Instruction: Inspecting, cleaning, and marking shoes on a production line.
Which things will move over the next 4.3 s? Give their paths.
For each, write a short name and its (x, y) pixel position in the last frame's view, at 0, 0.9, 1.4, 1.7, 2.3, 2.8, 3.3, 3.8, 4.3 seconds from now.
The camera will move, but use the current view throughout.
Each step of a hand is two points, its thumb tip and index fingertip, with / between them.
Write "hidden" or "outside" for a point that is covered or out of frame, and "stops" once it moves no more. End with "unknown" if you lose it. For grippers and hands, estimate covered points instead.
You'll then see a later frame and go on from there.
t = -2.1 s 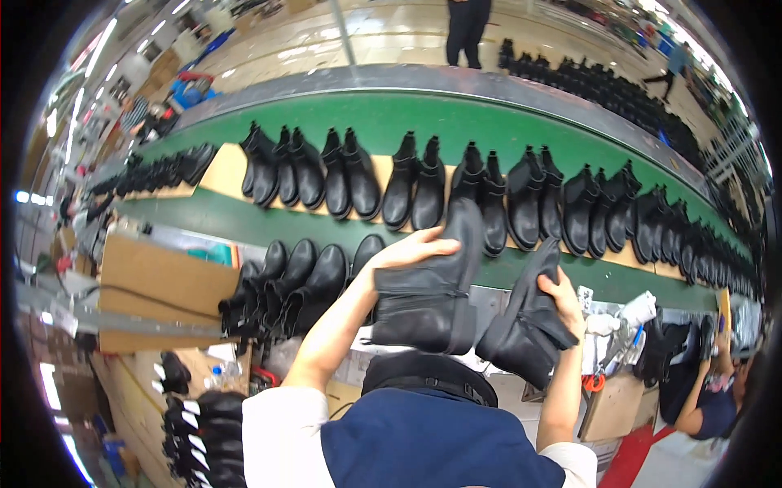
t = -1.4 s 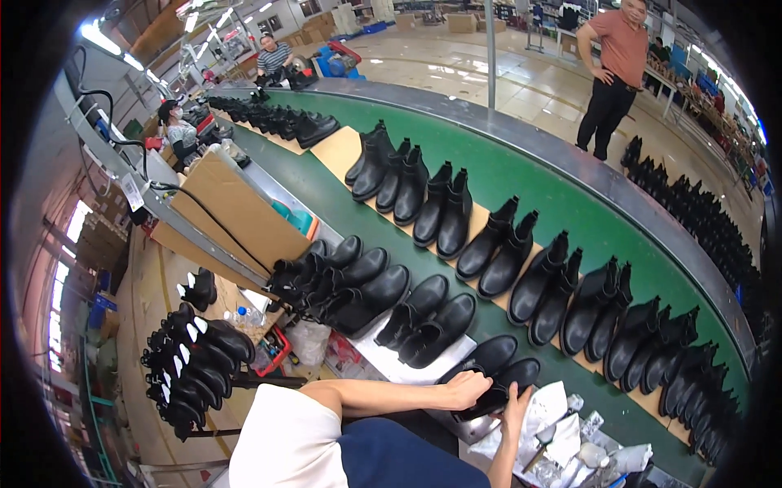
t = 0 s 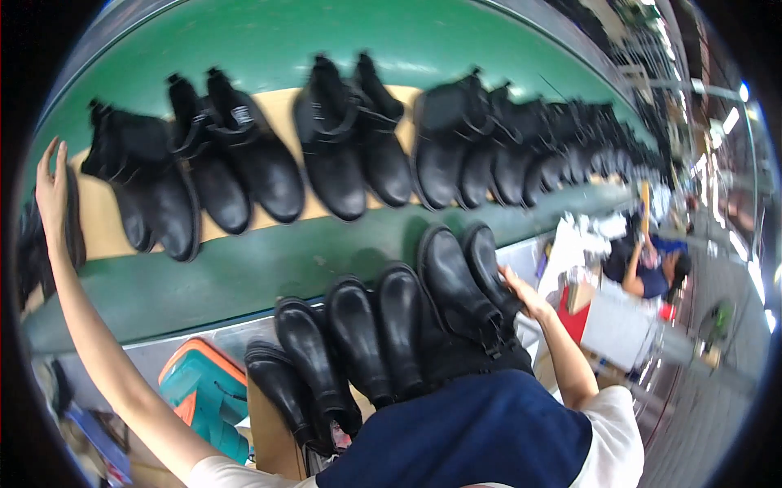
black ankle boot: (458, 290) (511, 301) (560, 344) (522, 442) outside outside (174, 470) (168, 444) (173, 448)
black ankle boot: (491, 274) (497, 283) (522, 295) (506, 300) outside (245, 457) stops
left hand: (66, 144)/(57, 138) (489, 302)/(436, 281) (531, 323)/(495, 291) (493, 399)/(453, 408) outside outside (167, 445)/(149, 451) (168, 411)/(146, 411) (169, 416)/(151, 422)
right hand: (512, 270)/(499, 270) (510, 297)/(499, 272) (532, 294)/(513, 272) (531, 289)/(509, 294) outside (196, 443)/(197, 438) (138, 412)/(135, 430) (154, 407)/(136, 403) (163, 409)/(144, 421)

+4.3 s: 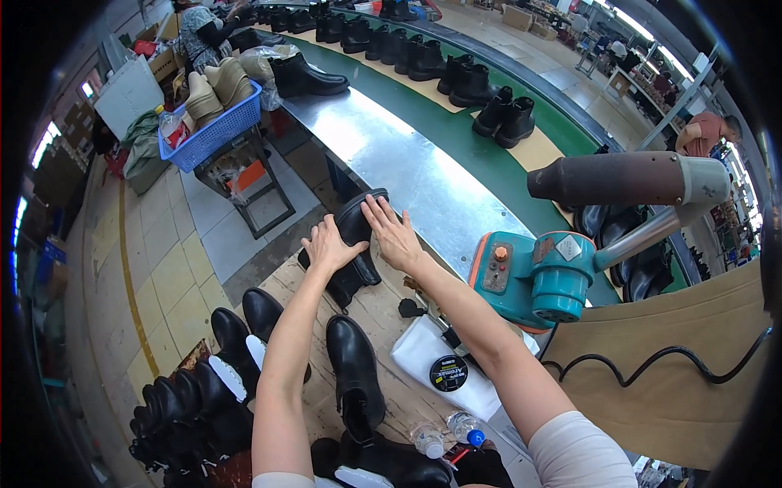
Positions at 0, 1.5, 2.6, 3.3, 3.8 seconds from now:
black ankle boot: (352, 244) outside hidden hidden hidden
black ankle boot: hidden hidden hidden (663, 410) (631, 426)
left hand: (365, 247)/(330, 218) (651, 486)/(654, 479) (577, 142)/(572, 135) (649, 445)/(651, 443) (642, 397)/(626, 409)
right hand: (385, 238)/(366, 204) (651, 433)/(659, 421) (601, 451)/(619, 431) (648, 439)/(639, 432) (643, 436)/(624, 438)

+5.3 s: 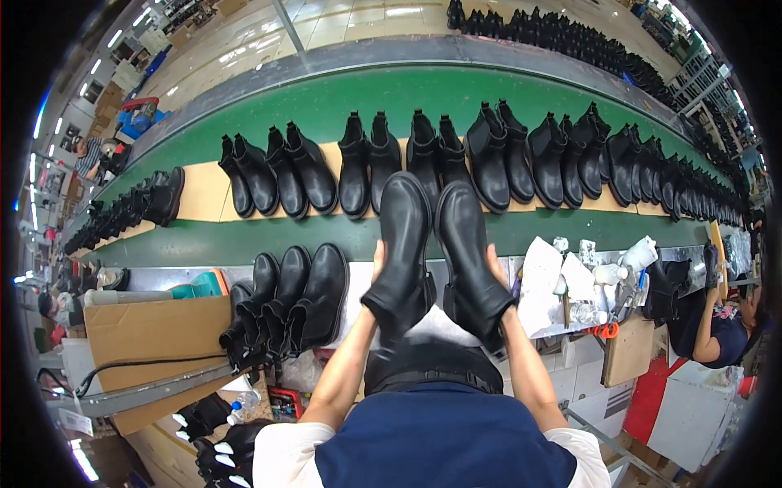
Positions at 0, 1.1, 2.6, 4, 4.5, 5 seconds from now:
black ankle boot: (401, 256) (426, 266) (405, 286) (383, 293) (424, 284) (419, 272)
black ankle boot: (470, 262) (484, 262) (450, 290) (490, 300) (462, 294) (464, 293)
left hand: (377, 251)/(408, 252) (412, 273)/(395, 227) (419, 275)/(386, 241) (402, 279)/(375, 240) (412, 282)/(401, 261) (434, 305)/(423, 290)
right hand: (494, 252)/(472, 254) (498, 246)/(501, 251) (433, 271)/(476, 249) (507, 278)/(493, 259) (524, 292)/(549, 278) (534, 294)/(541, 296)

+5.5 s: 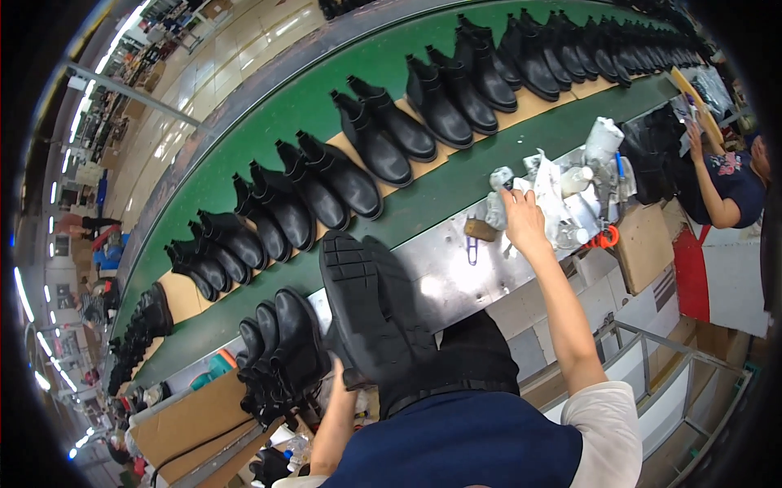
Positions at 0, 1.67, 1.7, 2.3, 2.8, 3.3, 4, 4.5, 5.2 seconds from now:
black ankle boot: hidden hidden hidden hidden hidden (343, 299) (363, 307) (350, 309) (335, 289)
black ankle boot: hidden hidden hidden hidden hidden (372, 288) (410, 279) (416, 284) (395, 304)
small grayish wiping rag: (499, 210) (356, 324) (356, 326) (348, 274) (345, 373) (455, 252) (454, 247) stops
right hand: (521, 214)/(516, 195) (358, 297)/(367, 291) (357, 309)/(364, 302) (349, 290)/(354, 284) (356, 371)/(363, 363) (461, 268)/(466, 257) (406, 270)/(414, 228) (421, 278)/(415, 229) (528, 229)/(530, 223)

